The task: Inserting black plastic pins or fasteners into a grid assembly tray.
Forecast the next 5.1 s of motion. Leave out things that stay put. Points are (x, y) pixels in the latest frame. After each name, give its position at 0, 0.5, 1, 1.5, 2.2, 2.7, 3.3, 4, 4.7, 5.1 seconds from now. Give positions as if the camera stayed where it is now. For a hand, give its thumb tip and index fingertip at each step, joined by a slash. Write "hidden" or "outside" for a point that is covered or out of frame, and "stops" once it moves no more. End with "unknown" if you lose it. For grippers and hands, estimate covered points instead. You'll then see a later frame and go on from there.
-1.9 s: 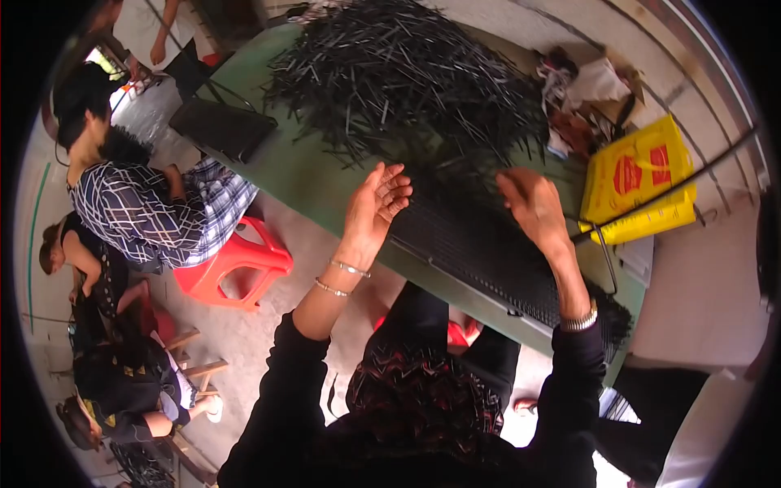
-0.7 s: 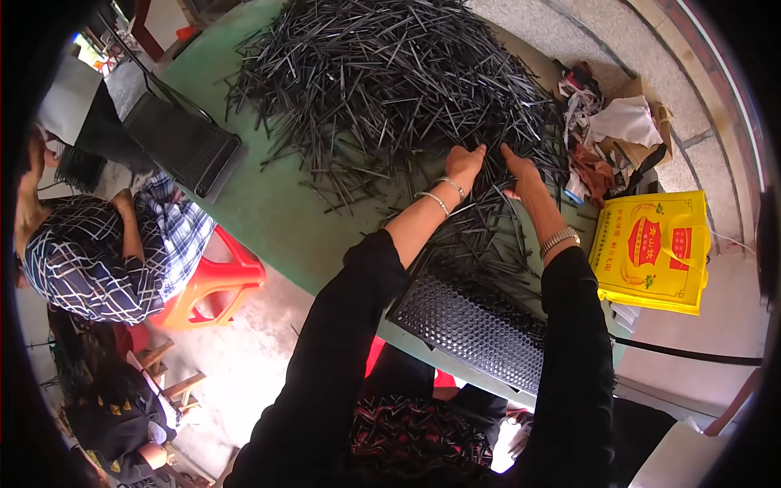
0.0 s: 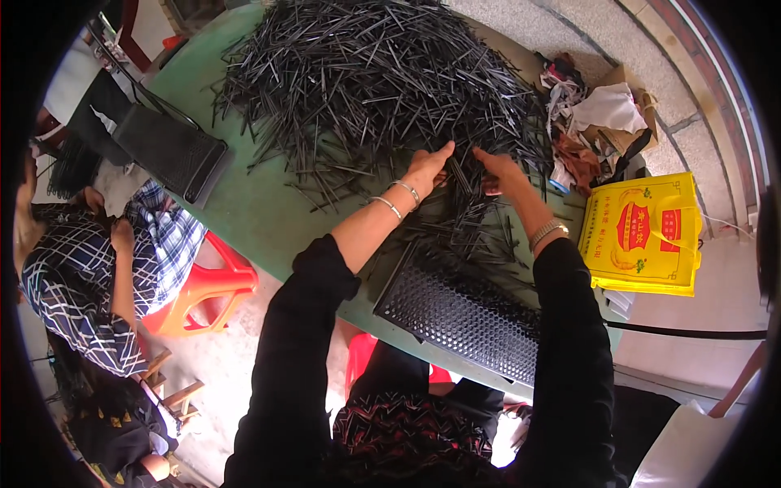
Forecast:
bundle of black plastic pins: (464, 171) (467, 174) (489, 165) (477, 141) (429, 144) (435, 157) (390, 115) (408, 165) (392, 183) (375, 158)
left hand: (453, 141)/(444, 160) (461, 148)/(459, 161) (502, 136)/(505, 147) (461, 112)/(464, 117) (414, 103)/(423, 111) (420, 116)/(437, 122) (391, 137)/(380, 123) (418, 183)/(400, 153) (392, 147)/(400, 152) (392, 152)/(392, 143)
right hand: (467, 147)/(480, 169) (466, 152)/(475, 168) (487, 167)/(496, 152) (500, 140)/(498, 125) (461, 187)/(472, 193) (459, 138)/(464, 148) (368, 155)/(402, 100) (394, 130)/(410, 112) (470, 85)/(474, 104) (365, 138)/(386, 128)

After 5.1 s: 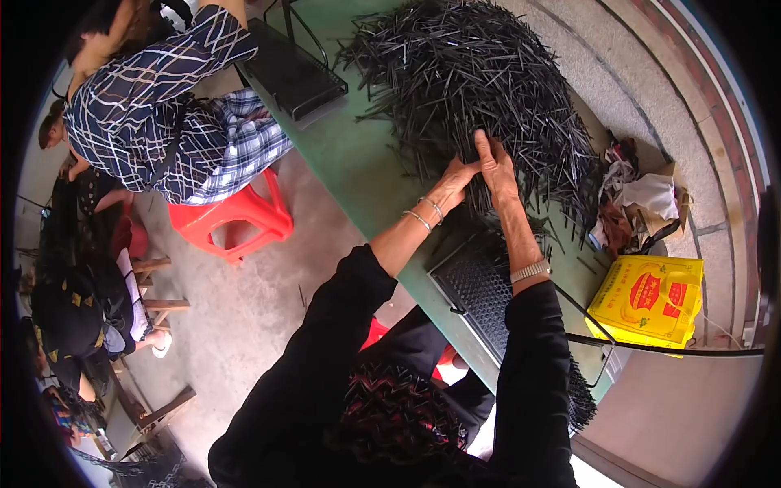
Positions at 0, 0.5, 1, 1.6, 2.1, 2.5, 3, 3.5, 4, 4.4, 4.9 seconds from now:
bundle of black plastic pins: (471, 156) (455, 178) (460, 179) (455, 168) (550, 265) (540, 379) (523, 402) (520, 413) stops
single black plastic pin: hidden hidden hidden hidden hidden (561, 376) (528, 416) (571, 414) (574, 410) (574, 399) hidden
left hand: (488, 157)/(487, 151) (470, 201)/(452, 161) (467, 200)/(455, 171) (470, 160)/(470, 165) (566, 282)/(564, 279) (537, 400)/(532, 394) (523, 419)/(516, 420) (519, 429)/(511, 428) (515, 435)/(510, 431) stops
right hand: (475, 135)/(485, 137) (469, 151)/(467, 151) (495, 153)/(472, 155) (535, 191)/(520, 186) (586, 296)/(567, 273) (571, 380)/(560, 376) (551, 413)/(541, 414) (586, 416)/(583, 415) (585, 408)/(585, 407) (578, 402)/(583, 399) (556, 418)/(557, 417)

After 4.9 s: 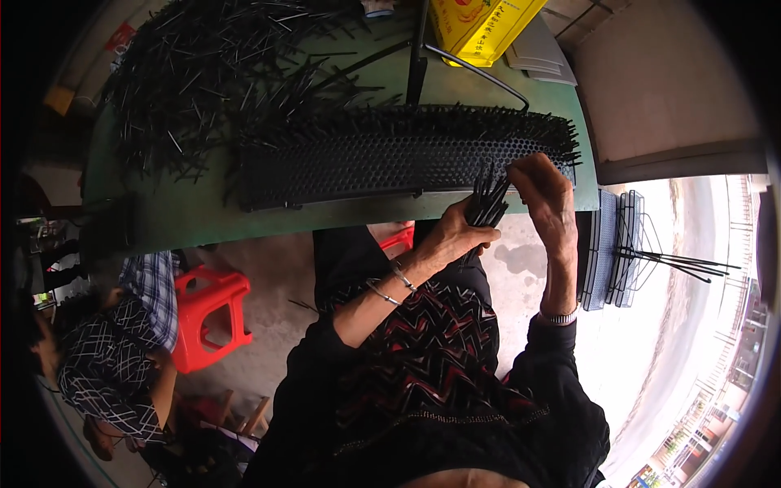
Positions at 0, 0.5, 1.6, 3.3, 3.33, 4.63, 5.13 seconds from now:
bundle of black plastic pins: (483, 215) (480, 207) (494, 212) (503, 214) stops
single black plastic pin: (503, 188) (546, 157) hidden hidden hidden hidden hidden
left hand: (499, 233)/(492, 227) (498, 227)/(490, 221) (510, 232)/(503, 223) (514, 238)/(506, 232) (514, 239)/(506, 233) (511, 237)/(504, 231) (512, 239)/(509, 224)
right hand: (511, 174)/(513, 172) (573, 144)/(570, 145) (524, 176)/(525, 177) (534, 144)/(536, 139) (536, 148)/(536, 144) (532, 134)/(535, 120) (565, 151)/(563, 152)

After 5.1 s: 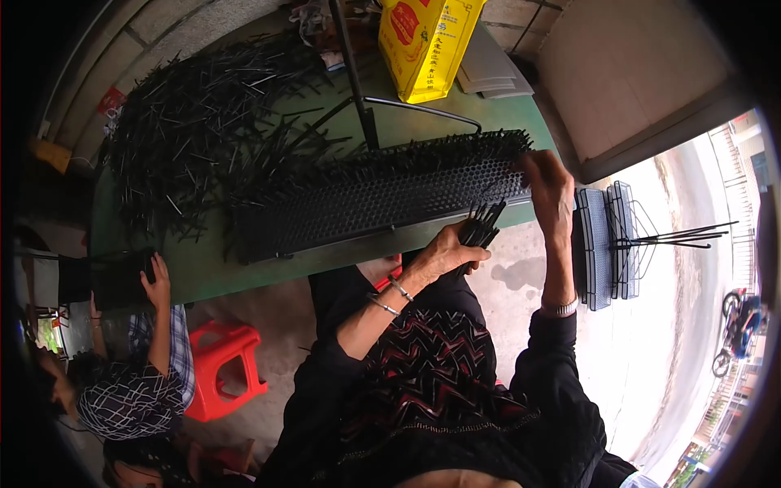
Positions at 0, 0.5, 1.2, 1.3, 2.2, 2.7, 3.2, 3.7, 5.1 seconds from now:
single black plastic pin: hidden hidden (503, 191) (524, 173) (513, 150) hidden hidden hidden hidden
left hand: (488, 256)/(484, 243) (488, 247)/(480, 243) (490, 245)/(485, 238) (489, 242)/(484, 239) (489, 240)/(482, 240) (492, 237)/(485, 235) (493, 235)/(486, 231) (495, 239)/(488, 241) (505, 238)/(497, 237)
right hand: (520, 161)/(520, 162) (506, 153)/(506, 150) (519, 168)/(519, 169) (530, 155)/(530, 156) (517, 147)/(517, 144) (505, 160)/(513, 162) (541, 149)/(540, 150) (512, 151)/(512, 147) (511, 176)/(513, 169)

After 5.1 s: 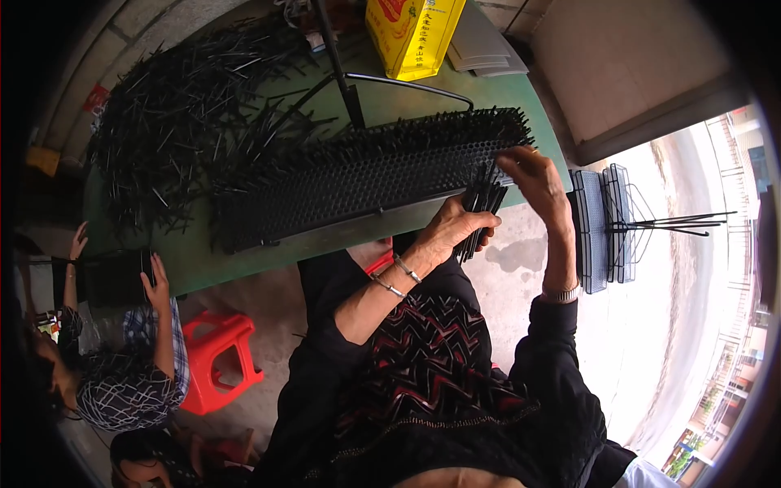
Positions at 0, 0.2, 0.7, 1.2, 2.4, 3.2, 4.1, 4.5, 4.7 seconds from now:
bundle of black plastic pins: (480, 210) (482, 211) (474, 215) (473, 204) (450, 223) (455, 225) (438, 227) stops
left hand: (499, 220)/(491, 219) (499, 223)/(493, 220) (491, 207)/(497, 208) (487, 199)/(493, 203) (469, 212)/(474, 215) (478, 223)/(483, 222) (464, 213)/(473, 209) (467, 217)/(477, 209) (465, 220)/(476, 213)
right hand: (505, 156)/(507, 148) (512, 162)/(509, 165) (532, 132)/(532, 131) (505, 144)/(505, 139) (710, 163)/(680, 54) (626, 154)/(605, 65) (522, 129)/(506, 62) (447, 88)/(431, 32) (437, 86)/(424, 31)

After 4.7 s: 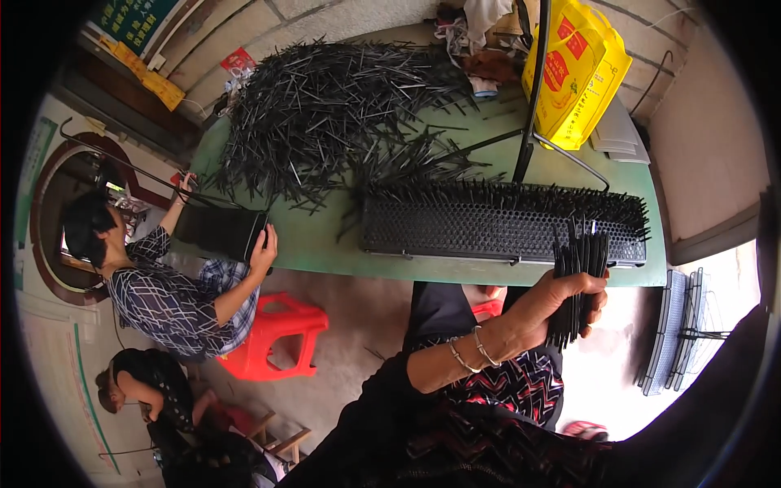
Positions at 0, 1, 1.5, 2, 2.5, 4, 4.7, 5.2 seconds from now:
single black plastic pin: hidden hidden hidden hidden hidden hidden (619, 272) (642, 235)
right hand: (622, 170)/(615, 125) (639, 165)/(633, 133) (660, 243)/(661, 220) (614, 262)/(613, 260) (616, 268)/(612, 268) (632, 233)/(637, 219) (647, 261)/(641, 257) (663, 233)/(662, 230)

